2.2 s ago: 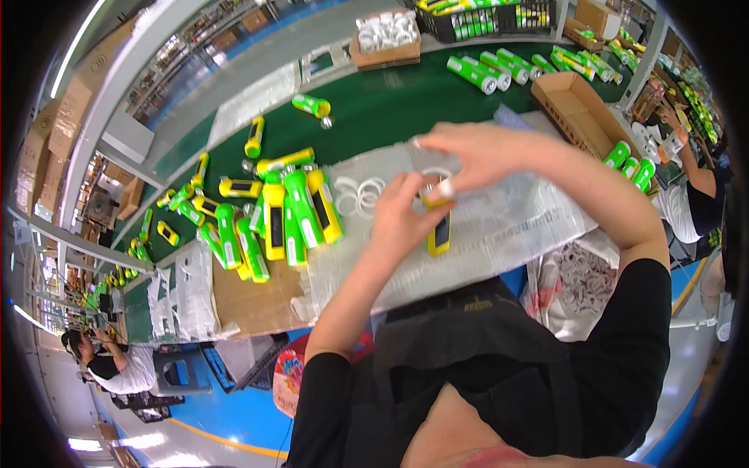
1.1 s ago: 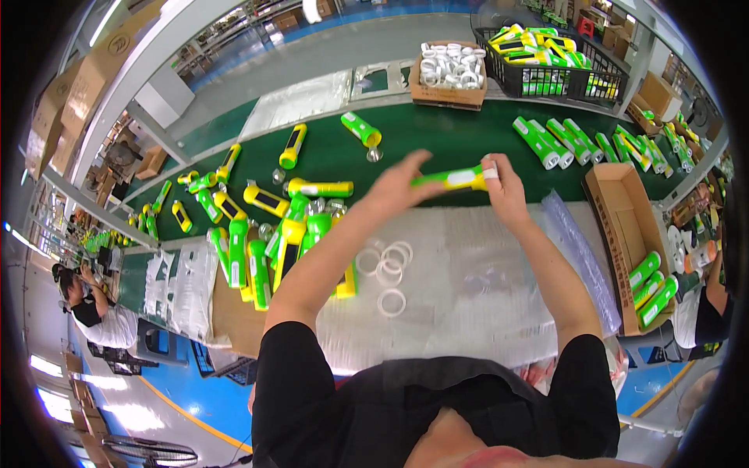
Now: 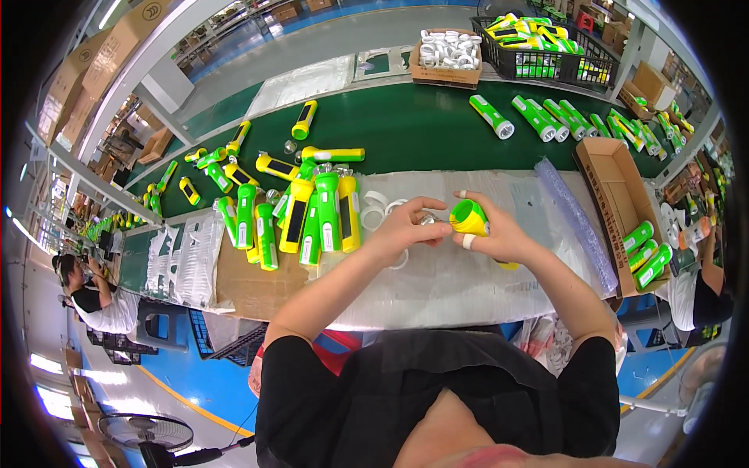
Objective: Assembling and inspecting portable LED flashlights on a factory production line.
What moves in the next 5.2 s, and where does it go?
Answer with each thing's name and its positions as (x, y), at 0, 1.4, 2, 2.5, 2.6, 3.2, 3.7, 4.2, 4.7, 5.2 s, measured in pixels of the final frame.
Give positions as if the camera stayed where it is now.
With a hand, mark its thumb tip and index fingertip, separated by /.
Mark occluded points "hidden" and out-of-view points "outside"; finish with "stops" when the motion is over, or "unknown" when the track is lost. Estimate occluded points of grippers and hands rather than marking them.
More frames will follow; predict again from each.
green and yellow flashlight: (477, 226) (503, 295) (461, 305) (439, 298) (437, 294) (438, 295) (435, 261) (436, 257) (442, 260) (455, 263)
white plastic ring: (397, 257) (397, 257) (397, 257) (397, 257) (397, 257) (397, 257) (397, 257) (402, 226) (428, 235) (465, 236)
left hand: (447, 226)/(443, 205) (473, 251)/(472, 224) (448, 275)/(469, 260) (429, 279)/(439, 239) (422, 279)/(426, 236) (423, 279)/(430, 259) (405, 270)/(390, 245) (407, 248)/(398, 225) (437, 267)/(433, 233) (467, 262)/(456, 231)
right hand: (461, 241)/(460, 195) (514, 257)/(497, 249) (453, 277)/(443, 266) (437, 283)/(424, 254) (434, 283)/(421, 259) (433, 280)/(423, 254) (453, 249)/(439, 219) (431, 252)/(426, 227) (439, 253)/(437, 212) (479, 254)/(464, 220)

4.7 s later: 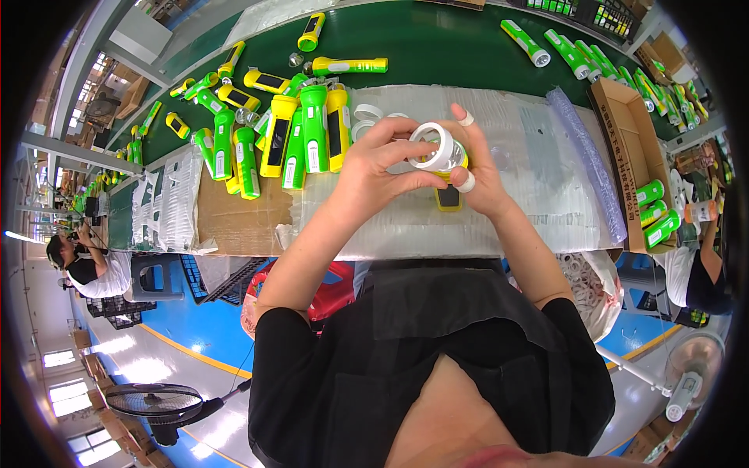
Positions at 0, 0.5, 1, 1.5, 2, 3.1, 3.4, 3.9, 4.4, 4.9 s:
green and yellow flashlight: (447, 175) (462, 177) (464, 178) (465, 176) (458, 164) (535, 165) (521, 178) (488, 166) (491, 161) (493, 172)
white plastic ring: (429, 146) (474, 149) (479, 152) (481, 137) (458, 136) (539, 108) (525, 121) (489, 110) (487, 128) (498, 147)
left hand: (439, 184)/(435, 145) (474, 181)/(462, 145) (482, 180)/(468, 147) (487, 167)/(476, 137) (461, 158)/(446, 129) (534, 94)/(553, 101) (504, 105)/(543, 119) (459, 95)/(503, 99) (515, 143)/(513, 122) (510, 144)/(519, 132)
right hand: (442, 168)/(439, 122) (489, 173)/(471, 133) (489, 175)/(488, 138) (476, 150)/(505, 128) (447, 190)/(456, 148) (563, 174)/(491, 174) (535, 222)/(495, 225) (478, 201)/(460, 188) (470, 186)/(482, 160) (464, 188)/(480, 158)

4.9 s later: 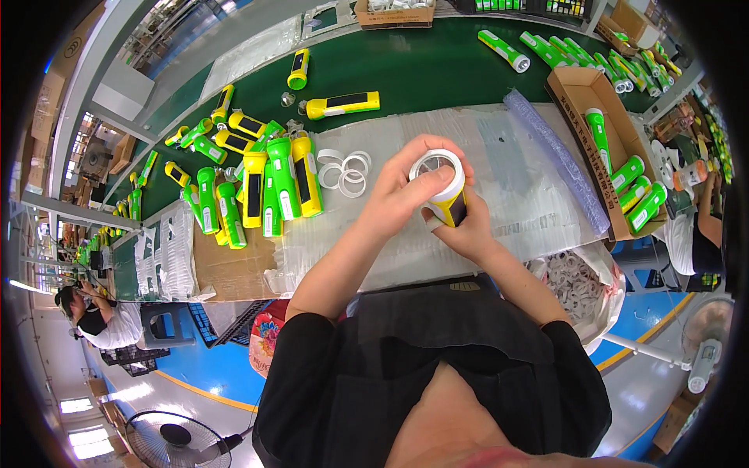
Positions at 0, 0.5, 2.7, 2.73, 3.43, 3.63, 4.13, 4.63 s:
green and yellow flashlight: (445, 197) (433, 267) (434, 196) (437, 197) (450, 189) (453, 208) (488, 191) (497, 178)
white plastic ring: (437, 174) (422, 239) (422, 146) (427, 145) (448, 180) (449, 188) (484, 160) (485, 125)
left hand: (447, 169)/(458, 154) (393, 260)/(460, 244) (379, 133)/(426, 136) (378, 134)/(428, 135) (468, 210)/(461, 143) (470, 213)/(474, 177) (507, 179)/(505, 153) (487, 151)/(483, 123)
right hand: (425, 215)/(436, 182) (464, 300)/(420, 296) (441, 194)/(411, 201) (453, 189)/(410, 204) (430, 213)/(430, 182) (445, 245)/(424, 207) (475, 223)/(474, 222) (516, 157)/(484, 178)

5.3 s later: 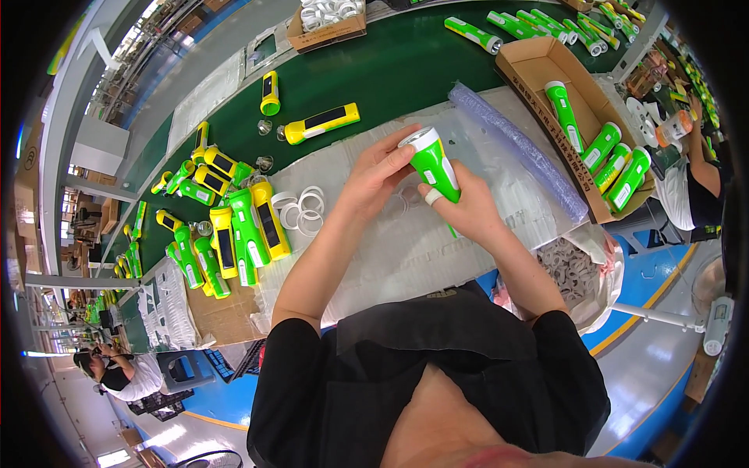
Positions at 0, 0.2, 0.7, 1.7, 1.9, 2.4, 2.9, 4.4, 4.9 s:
green and yellow flashlight: (437, 175) (432, 177) (415, 228) (396, 233) (385, 226) (362, 270) (375, 314) (353, 242) (365, 233)
white plastic ring: (418, 139) (409, 146) (394, 201) (370, 240) (349, 242) (308, 268) (327, 331) (313, 258) (312, 254)
left hand: (411, 144)/(420, 127) (407, 148)/(417, 131) (406, 211)/(429, 175) (382, 220)/(393, 198) (384, 227)/(384, 196) (337, 260)/(364, 225) (347, 361)/(387, 322) (362, 270)/(346, 212) (337, 254)/(309, 227)
right hand: (423, 185)/(438, 172) (422, 195)/(439, 173) (409, 255)/(401, 238) (380, 234)/(391, 203) (379, 236)/(386, 202) (362, 295)/(360, 261) (400, 350)/(381, 337) (344, 255)/(341, 222) (343, 260)/(349, 219)

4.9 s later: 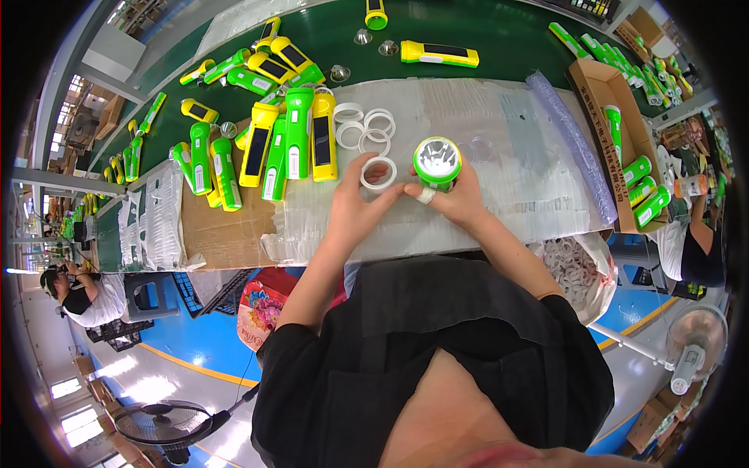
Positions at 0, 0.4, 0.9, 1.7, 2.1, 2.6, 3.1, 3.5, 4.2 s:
green and yellow flashlight: (437, 168) (440, 166) (440, 164) (433, 161) (434, 168) (443, 164) (444, 164) (448, 167) (446, 149)
white plastic ring: (378, 173) (370, 175) (361, 176) stops
white plastic ring: (348, 112) (348, 112) (348, 112) (409, 130) (426, 136) (453, 135) (458, 122) (465, 127) (450, 121)
left hand: (397, 183)/(370, 148) (400, 151)/(393, 116) (399, 124)/(390, 98) (421, 167)/(417, 136) (428, 171)/(426, 139) (462, 164)/(440, 127) (465, 152)/(444, 118) (477, 154)/(453, 118) (465, 151)/(435, 114)
right hand: (406, 190)/(420, 150) (432, 181)/(429, 123) (424, 171)/(428, 135) (414, 150)/(418, 119) (434, 160)/(429, 118) (470, 155)/(460, 129) (456, 130)/(478, 100) (459, 138)/(484, 113) (421, 178)/(439, 139)

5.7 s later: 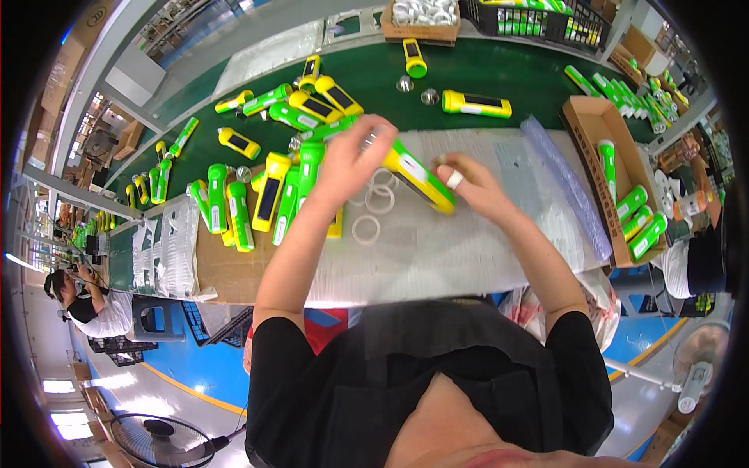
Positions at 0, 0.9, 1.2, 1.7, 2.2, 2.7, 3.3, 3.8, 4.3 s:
green and yellow flashlight: (412, 173) (361, 64) stops
white plastic ring: (377, 142) hidden hidden hidden (378, 79) (378, 79) (378, 79) (378, 79) hidden
pair of green and yellow flashlights: (304, 111) (320, 111) (312, 112) (300, 79) (194, 216) (192, 234) (180, 220) stops
pair of green and yellow flashlights: hidden (338, 83) (338, 90) (320, 70) (224, 189) (214, 204) (211, 168) stops
green and yellow flashlight: (328, 130) (328, 130) (328, 130) (328, 130) (328, 130) (328, 130) (354, 133) (232, 122) (227, 112)
green and yellow flashlight: (239, 143) (239, 143) (239, 143) (239, 143) (239, 143) (239, 143) (239, 143) (239, 143) (234, 120)
left hand: (389, 131)/(387, 125) (330, 104)/(296, 91) (326, 104)/(283, 102) (316, 75)/(277, 64) (203, 214)/(170, 198) (189, 227)/(176, 224) (347, 145)/(352, 124) (245, 121)/(225, 129) (249, 110)/(223, 106)
right hand: (438, 170)/(439, 158) (341, 94)/(349, 82) (339, 105)/(347, 91) (333, 67)/(334, 68) (239, 185)/(249, 179) (237, 194)/(240, 184) (378, 85)/(381, 76) (288, 73)/(293, 59) (318, 85)/(302, 75)

